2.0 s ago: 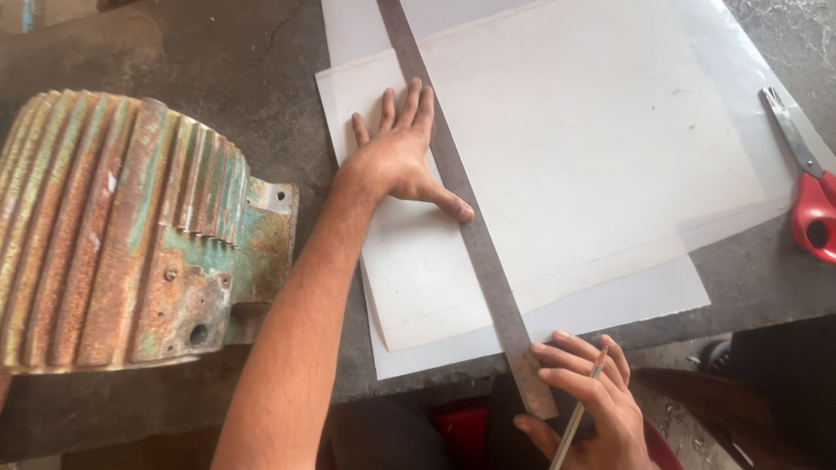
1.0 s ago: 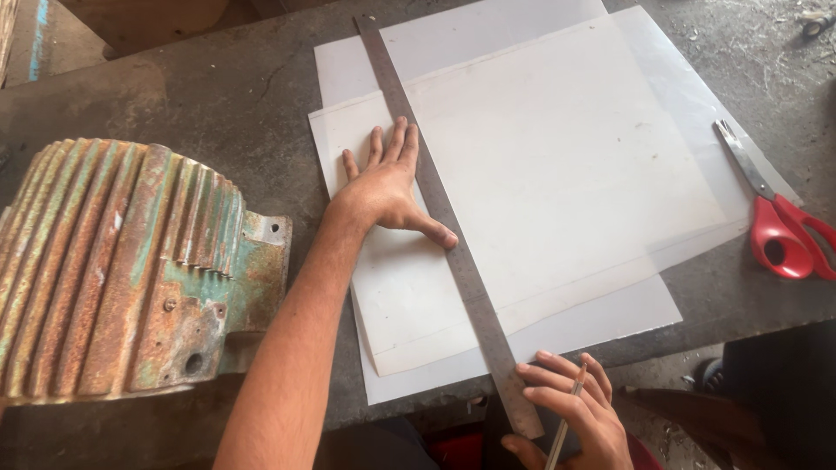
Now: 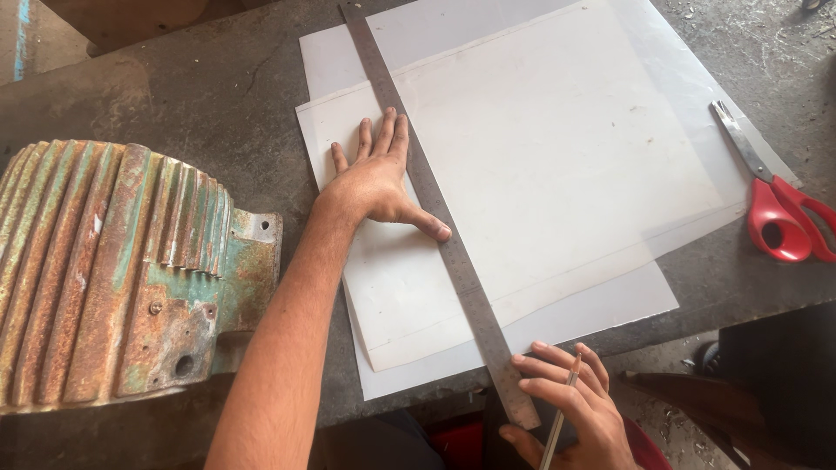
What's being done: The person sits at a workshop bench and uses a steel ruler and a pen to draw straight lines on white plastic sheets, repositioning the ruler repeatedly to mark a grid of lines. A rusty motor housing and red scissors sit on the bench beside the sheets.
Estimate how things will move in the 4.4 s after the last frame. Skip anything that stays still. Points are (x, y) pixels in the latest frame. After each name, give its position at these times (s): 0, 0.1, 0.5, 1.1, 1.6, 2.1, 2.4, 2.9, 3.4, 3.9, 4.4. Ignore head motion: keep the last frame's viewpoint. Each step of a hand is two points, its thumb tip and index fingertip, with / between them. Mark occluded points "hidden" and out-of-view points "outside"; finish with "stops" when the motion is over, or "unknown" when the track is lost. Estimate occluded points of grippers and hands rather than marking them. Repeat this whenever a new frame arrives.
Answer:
black and white striped pencil: (559, 415) (559, 415) (560, 415) (678, 393) (548, 180) (571, 304) (565, 307) (538, 266) (483, 156) (434, 61) (427, 54)
right hand: (505, 426)/(523, 387) (505, 425)/(522, 386) (503, 426)/(523, 387) (655, 377)/(595, 337) (496, 185)/(494, 174) (520, 317)/(513, 308) (511, 317)/(505, 310) (496, 275)/(496, 278) (457, 183)/(462, 186) (417, 91)/(420, 89) (416, 82)/(416, 80)

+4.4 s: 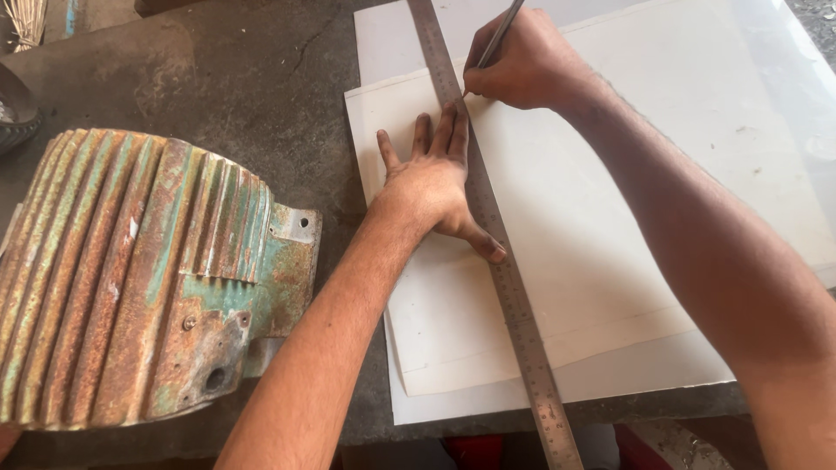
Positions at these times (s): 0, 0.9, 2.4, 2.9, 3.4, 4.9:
steel ruler: (486, 215) (490, 216) (486, 212) (489, 245) (489, 245) (490, 195)
black and white striped pencil: (494, 44) (478, 25) (555, 105) (664, 215) (685, 180) (756, 218)
translucent white plastic sheet: (601, 198) (601, 198) (601, 198) (581, 195) (556, 216) (537, 147)
translucent white plastic sheet: (624, 193) (624, 193) (624, 193) (612, 190) (586, 206) (557, 161)
left hand: (492, 270)/(455, 120) (499, 270)/(460, 117) (494, 267)/(456, 111) (477, 300)/(423, 173) (524, 461)/(470, 322) (645, 431)/(591, 268)
right hand: (477, 76)/(477, 73) (462, 44)/(469, 39) (502, 109)/(489, 103) (605, 245)/(638, 177) (644, 236)/(636, 161) (692, 245)/(722, 189)

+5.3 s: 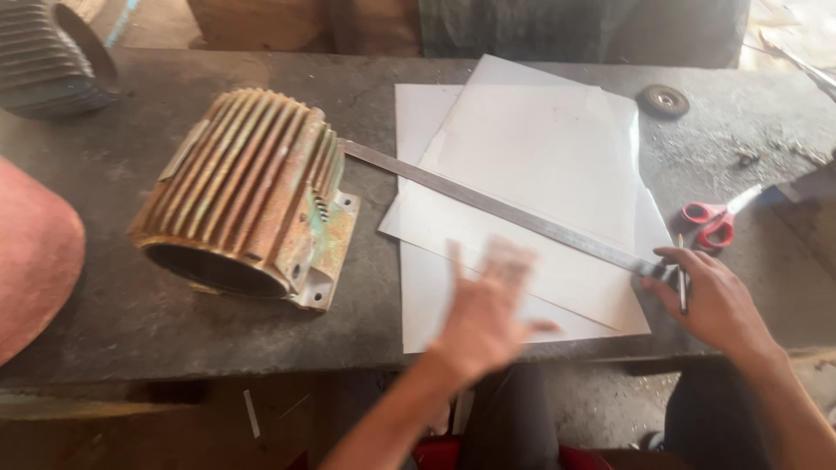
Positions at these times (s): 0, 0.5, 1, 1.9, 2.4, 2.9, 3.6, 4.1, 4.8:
steel ruler: (499, 209) (507, 216) (525, 198) (450, 175) (451, 183) (443, 178) (444, 191) (440, 187) (440, 185)
black and white striped pencil: (682, 274) (697, 315) (722, 327) (527, 241) (493, 222) (480, 210) stops
translucent white plastic sheet: (529, 187) (533, 205) (544, 223) (546, 242) (539, 243) stops
translucent white plastic sheet: (538, 193) (542, 211) (550, 220) (530, 191) (530, 191) (530, 191) hidden hidden hidden
left hand: (561, 327)/(529, 250) (541, 349)/(504, 272) (532, 329)/(504, 268) (470, 337)/(460, 302) (466, 336)/(456, 298) (464, 333)/(450, 283) (464, 338)/(455, 290) (466, 353)/(457, 314) (466, 355)/(455, 318)
right hand: (648, 285)/(662, 250) (669, 316)/(672, 294) (681, 312)/(664, 304) (495, 253)/(498, 233) (478, 261)/(462, 204) (460, 252)/(451, 195) (461, 256)/(451, 199) stops

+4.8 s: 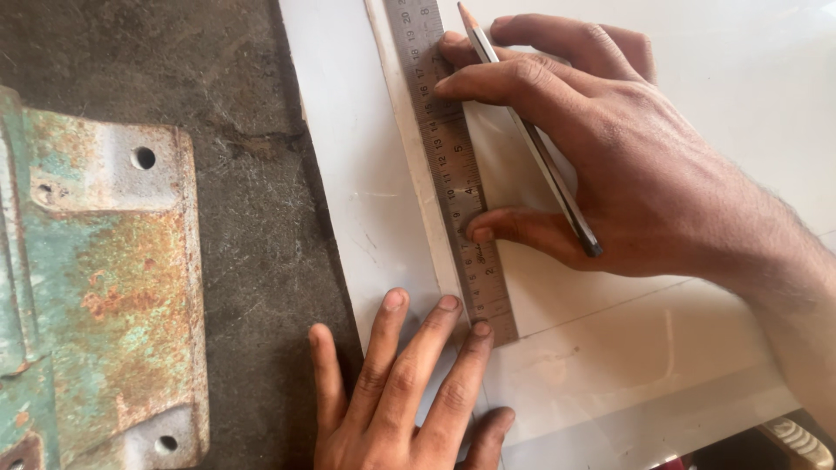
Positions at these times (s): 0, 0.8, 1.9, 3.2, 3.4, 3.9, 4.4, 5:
steel ruler: (422, 46) (415, 24) (416, 28) outside outside outside outside outside
black and white striped pencil: (529, 128) (528, 130) (524, 131) (695, 63) (689, 121) (679, 81) (641, 99) (637, 99)
right hand: (476, 238)/(448, 93) (475, 238)/(446, 94) (476, 245)/(445, 96) (620, 38)/outside (537, 83)/(506, 65) (510, 121)/(501, 110) (494, 122)/(481, 105) (498, 123)/(482, 109)

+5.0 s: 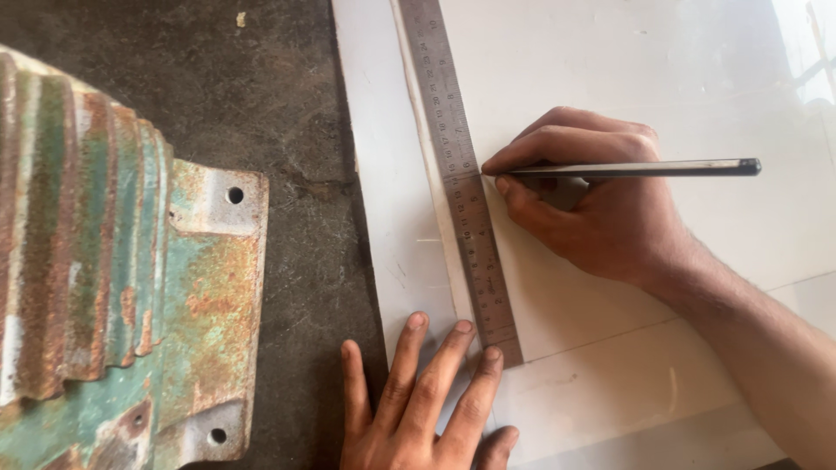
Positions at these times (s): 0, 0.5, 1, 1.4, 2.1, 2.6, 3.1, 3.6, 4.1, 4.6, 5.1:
steel ruler: (436, 65) (432, 60) (440, 41) (415, 111) (371, 75) (595, 68) (744, 45) (752, 66) (752, 75) (769, 69) (762, 98)
black and white striped pencil: (622, 170) (628, 157) (701, 199) (732, 237) (737, 256) (799, 242) outside outside outside outside outside
translucent white plastic sheet: (660, 228) (660, 228) (660, 228) (601, 248) (571, 247) (573, 246) (532, 226) stops
left hand: (510, 440)/(490, 367) (509, 437)/(489, 363) (507, 431)/(486, 354) (429, 388)/(446, 360) (344, 291)/(375, 115) (546, 281)/(575, 95) (693, 242)/(741, 70) (703, 238)/(765, 77) (705, 243)/(760, 75) (721, 246)/(780, 64) (724, 246)/(799, 76)
right hand: (510, 182)/(497, 171) (518, 178)/(507, 170) (641, 155)/(621, 127) (707, 217)/(707, 170) (707, 228)/(692, 191) (760, 216)/(727, 179) (797, 332)/outside (797, 340)/outside (794, 340)/outside (810, 346)/outside (810, 389)/(825, 372)

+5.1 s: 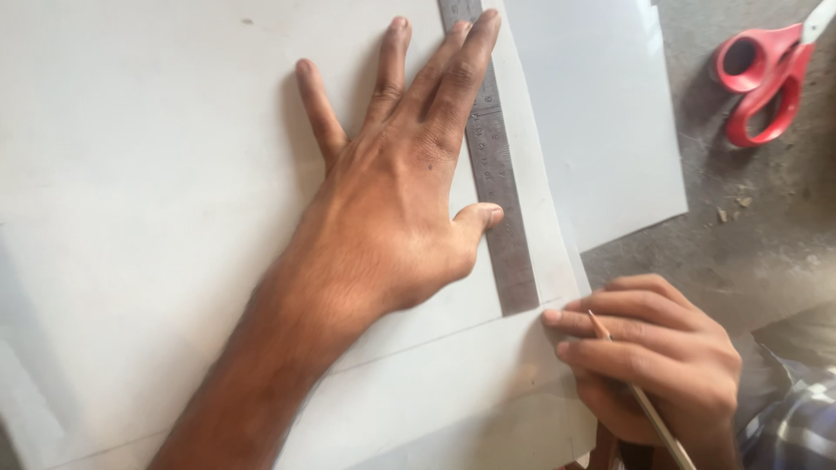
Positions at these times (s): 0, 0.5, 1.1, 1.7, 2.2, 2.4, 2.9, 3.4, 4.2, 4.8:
steel ruler: (470, 46) (477, 58) (476, 54) (468, 44) (449, 16) (446, 9) (451, 11) (450, 12) outside (593, 74)
black and white striped pencil: (643, 398) (639, 400) (634, 399) (676, 400) (628, 183) (622, 77) (618, 89) (615, 92) (581, 116) (593, 347)
translucent white plastic sheet: (248, 222) (248, 222) (248, 222) (248, 222) (248, 222) (248, 222) (248, 222) (248, 222) (248, 222) (329, 197)
left hand: (489, 215)/(483, 16) (485, 219)/(471, 17) (490, 218)/(454, 11) (491, 221)/(446, 14) (467, 219)/(433, 11) (455, 217)/(432, 15) (458, 222)/(435, 13) (456, 221)/(433, 19) (484, 195)/outside (405, 236)/(328, 14)
right hand: (572, 355)/(573, 341) (573, 365)/(568, 344) (563, 351)/(562, 340) (589, 344)/(581, 326) (541, 155)/(535, 125) (515, 110)/(512, 95) (516, 119)/(509, 99) (513, 121)/(508, 103) (540, 98)/(529, 85) (557, 312)/(549, 288)

